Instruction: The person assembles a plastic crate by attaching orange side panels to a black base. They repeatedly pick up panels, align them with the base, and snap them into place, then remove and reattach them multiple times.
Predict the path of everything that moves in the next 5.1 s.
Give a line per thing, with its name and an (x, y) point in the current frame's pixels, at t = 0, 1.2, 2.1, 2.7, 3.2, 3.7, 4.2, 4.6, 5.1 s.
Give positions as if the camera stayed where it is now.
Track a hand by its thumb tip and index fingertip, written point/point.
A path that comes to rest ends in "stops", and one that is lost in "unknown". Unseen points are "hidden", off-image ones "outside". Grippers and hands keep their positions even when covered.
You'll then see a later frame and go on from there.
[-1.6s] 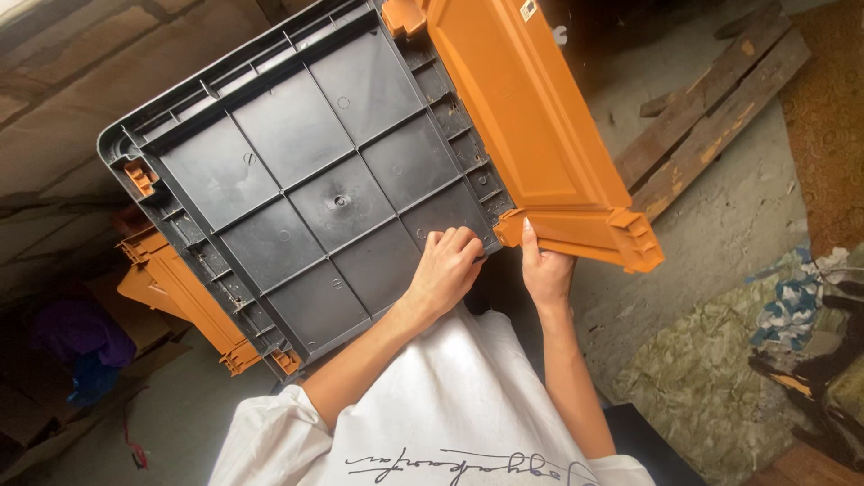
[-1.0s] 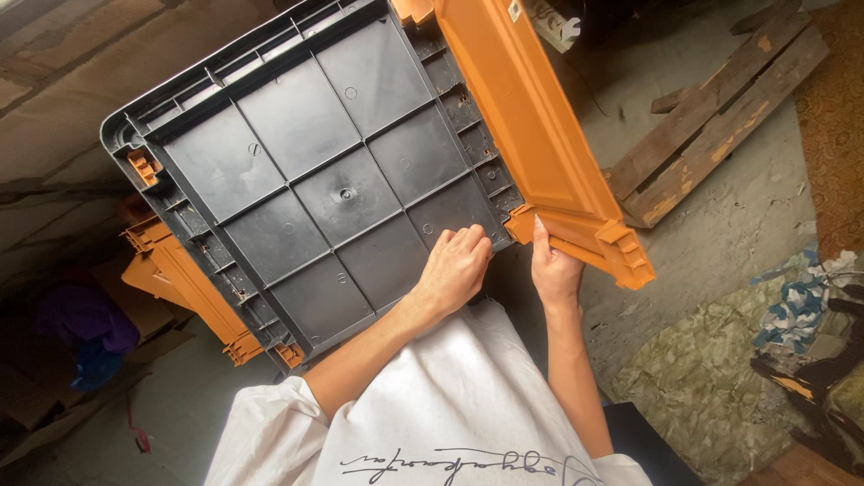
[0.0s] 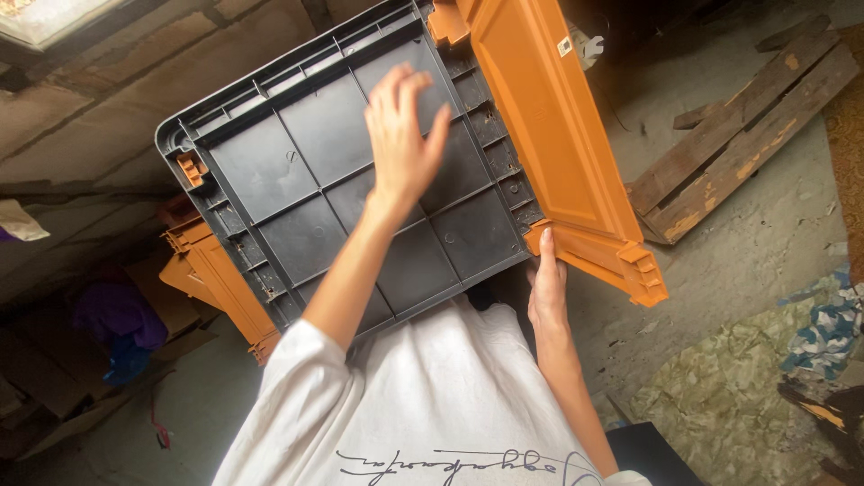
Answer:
orange side panel with white sticker: (551, 135) (509, 124) (515, 125) (535, 121) (513, 94) (519, 92) (526, 88) (520, 105) (527, 113)
left hand: (445, 113)/(425, 82) (426, 24)/(368, 0) (514, 240)/(517, 218) (528, 273)/(534, 256) (535, 260)/(527, 248) (534, 239)/(528, 228) (546, 239)/(523, 223) stops
right hand: (550, 237)/(542, 231) (536, 224)/(536, 212) (539, 239)/(534, 226) (564, 255)/(562, 238) (559, 222)/(551, 218) (556, 225)/(542, 211) (559, 238)/(544, 221) (569, 247)/(547, 220) (582, 237)/(559, 219)

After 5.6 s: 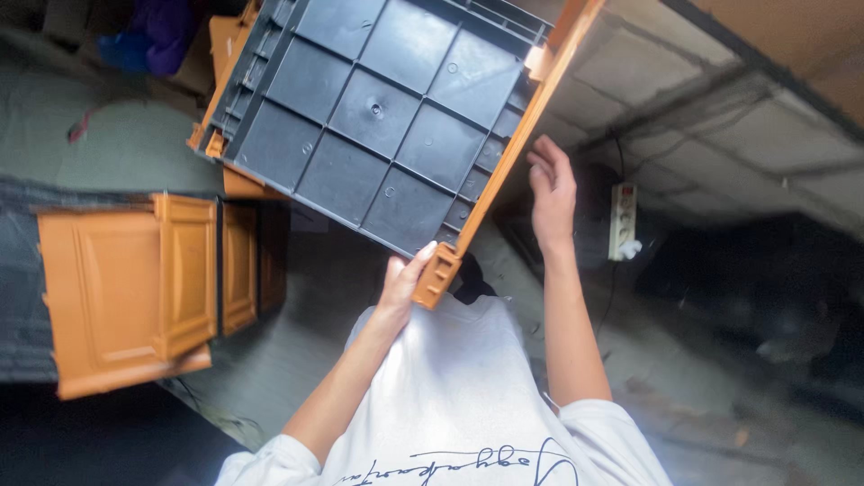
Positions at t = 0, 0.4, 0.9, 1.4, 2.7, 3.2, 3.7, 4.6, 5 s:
orange side panel with white sticker: (524, 128) (503, 139) (510, 151) (516, 148) (540, 151) (596, 105) (596, 105) (584, 137) (584, 145)
left hand: (429, 250)/(436, 248) (406, 275)/(414, 260) (428, 275)/(430, 273) (431, 277)/(433, 275) (460, 268)/(448, 259) (445, 242)/(448, 247) (448, 181)/(455, 174) (464, 185)/(483, 159) (485, 174)/(517, 111)
right hand: (536, 171)/(542, 141) (552, 51)/(527, 56) (555, 62)/(536, 66) (565, 63)/(541, 68) (582, 87)/(560, 79) (553, 215)/(544, 223) (492, 258)/(492, 247) (511, 222)/(515, 223) (510, 229)/(515, 232)

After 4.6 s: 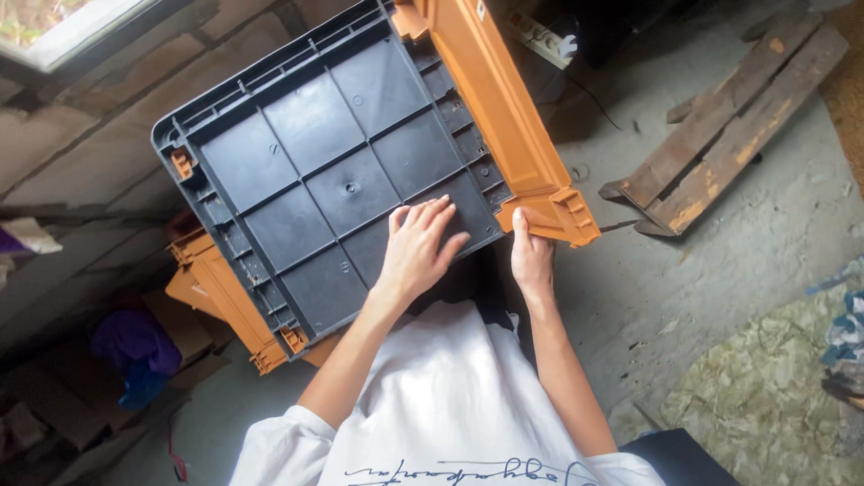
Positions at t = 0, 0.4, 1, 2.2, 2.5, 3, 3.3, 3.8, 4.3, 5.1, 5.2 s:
orange side panel with white sticker: (497, 105) (503, 109) (517, 105) (494, 108) (492, 107) (482, 108) (482, 117) (480, 112) (490, 115) (486, 90) (483, 96)
left hand: (465, 239)/(451, 204) (466, 210)/(430, 146) (465, 188)/(436, 139) (435, 103)/(382, 49) (436, 108)/(387, 53) (443, 103)/(399, 36) (439, 103)/(402, 37) (431, 105)/(397, 41) (438, 95)/(402, 40) (398, 19)/(361, 27) (401, 23)/(363, 30)
right hand: (520, 214)/(520, 206) (525, 217)/(528, 209) (530, 215)/(523, 207) (519, 212)/(527, 202) (519, 212)/(530, 201) (512, 219)/(520, 208) (514, 221)/(522, 213) (512, 219)/(513, 212) (495, 239)/(495, 247) (395, 84)/(400, 31) (403, 91)/(397, 35)

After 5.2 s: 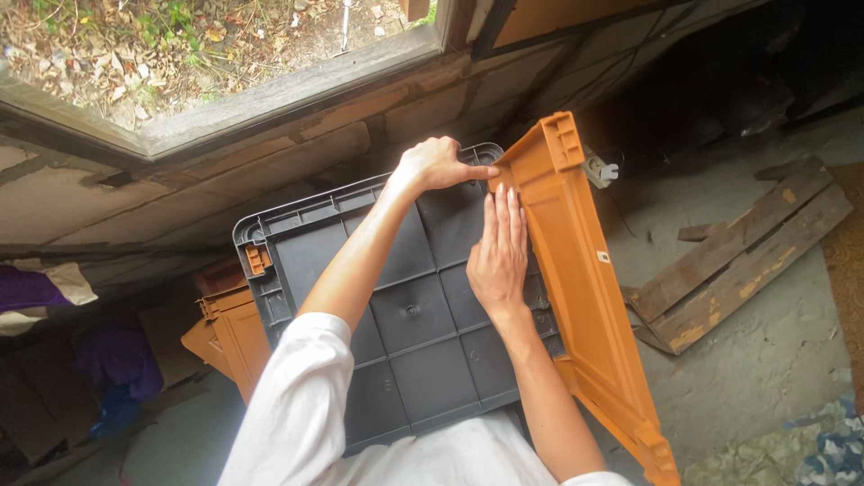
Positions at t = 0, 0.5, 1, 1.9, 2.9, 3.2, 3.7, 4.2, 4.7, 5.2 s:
orange side panel with white sticker: (578, 283) (579, 295) (569, 298) (569, 295) (565, 221) stops
left hand: (494, 175)/(450, 162) (494, 177)/(459, 160) (495, 180)/(495, 159) (493, 180)/(472, 151) (457, 296)/(426, 250) (463, 298)/(431, 246) (456, 292)/(426, 249) (437, 427)/(432, 422) outside outside
right hand: (487, 238)/(494, 193) (490, 244)/(492, 196) (486, 239)/(491, 192) (490, 245)/(490, 195) (480, 295)/(498, 253) (480, 291)/(503, 251) (472, 333)/(493, 284) (504, 434)/(490, 402) outside outside

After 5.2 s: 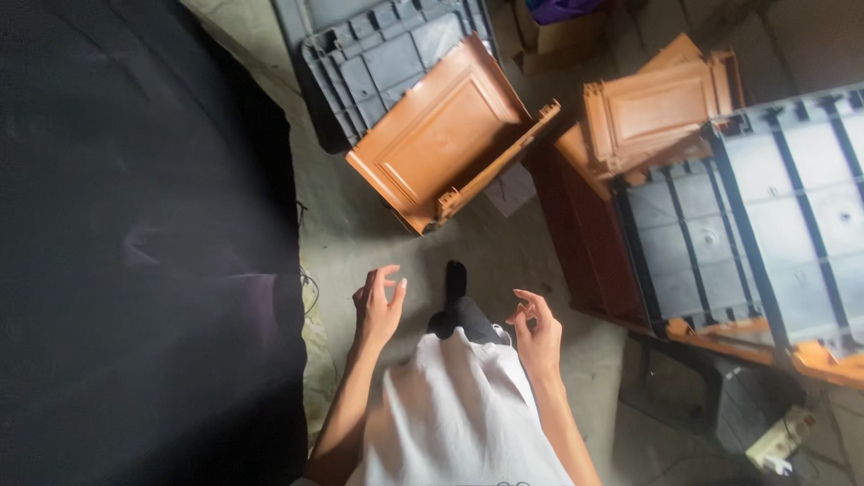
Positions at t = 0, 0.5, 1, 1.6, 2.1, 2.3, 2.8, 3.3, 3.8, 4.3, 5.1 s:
orange side panel with corner posts: (659, 108) (659, 108) (659, 108) (659, 108) (659, 108) (659, 108) (659, 108) (622, 48) outside (661, 44) (707, 134)
left hand: (404, 283)/(397, 268) (386, 187)/(381, 169) (406, 146)/(411, 133) (496, 112)/(506, 106) (524, 101)/(529, 102) (543, 81)/(532, 75) (569, 67)/(558, 70) (558, 50)/(550, 52) outside outside (661, 29)/(669, 38)
right hand: (519, 310)/(516, 291) (465, 183)/(464, 188) (484, 216)/(477, 217) (567, 172)/(568, 172) (654, 71)/(683, 64) (642, 73)/(681, 69) (639, 71)/(682, 66) (638, 70)/(684, 64) (639, 75)/(685, 68) (739, 124)/(728, 110) (694, 297)/(710, 295)

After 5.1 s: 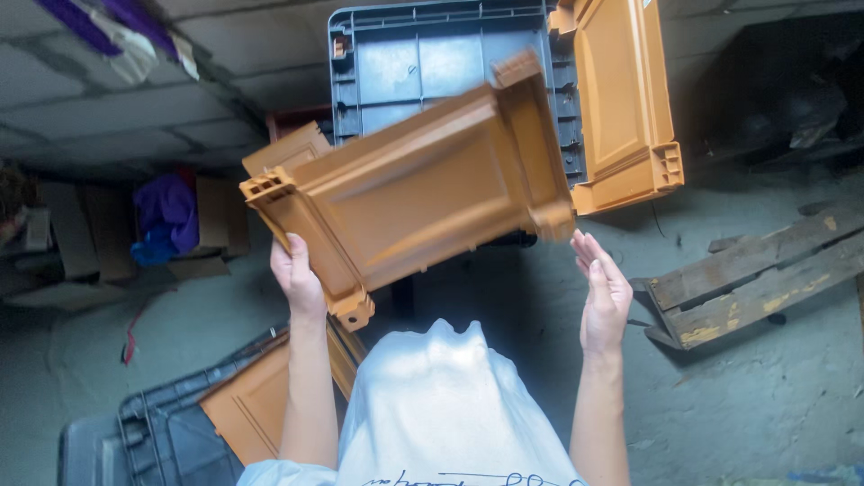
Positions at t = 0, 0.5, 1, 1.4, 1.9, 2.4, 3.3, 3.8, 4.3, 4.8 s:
orange side panel with corner posts: (412, 196) (278, 162) (217, 96) (241, 94) (270, 78) (266, 88) (283, 68) (291, 75) (262, 75) (246, 97)
left hand: (292, 235)/(299, 220) (253, 282)/(263, 260) (218, 204)/(227, 194) (248, 220)/(239, 207) (274, 208)/(260, 202) (296, 217)/(287, 214) (298, 213)/(275, 196) (303, 215)/(292, 208) (298, 213)/(276, 197) (243, 218)/(244, 198)
right hand: (594, 263)/(588, 238) (508, 255)/(498, 240) (425, 177)/(416, 169) (364, 109)/(357, 97) (286, 20)/(282, 3) (276, 5)/outside (283, 8)/(277, 7) (286, 7)/(277, 1) (291, 70)/(283, 45) (287, 223)/(272, 198)

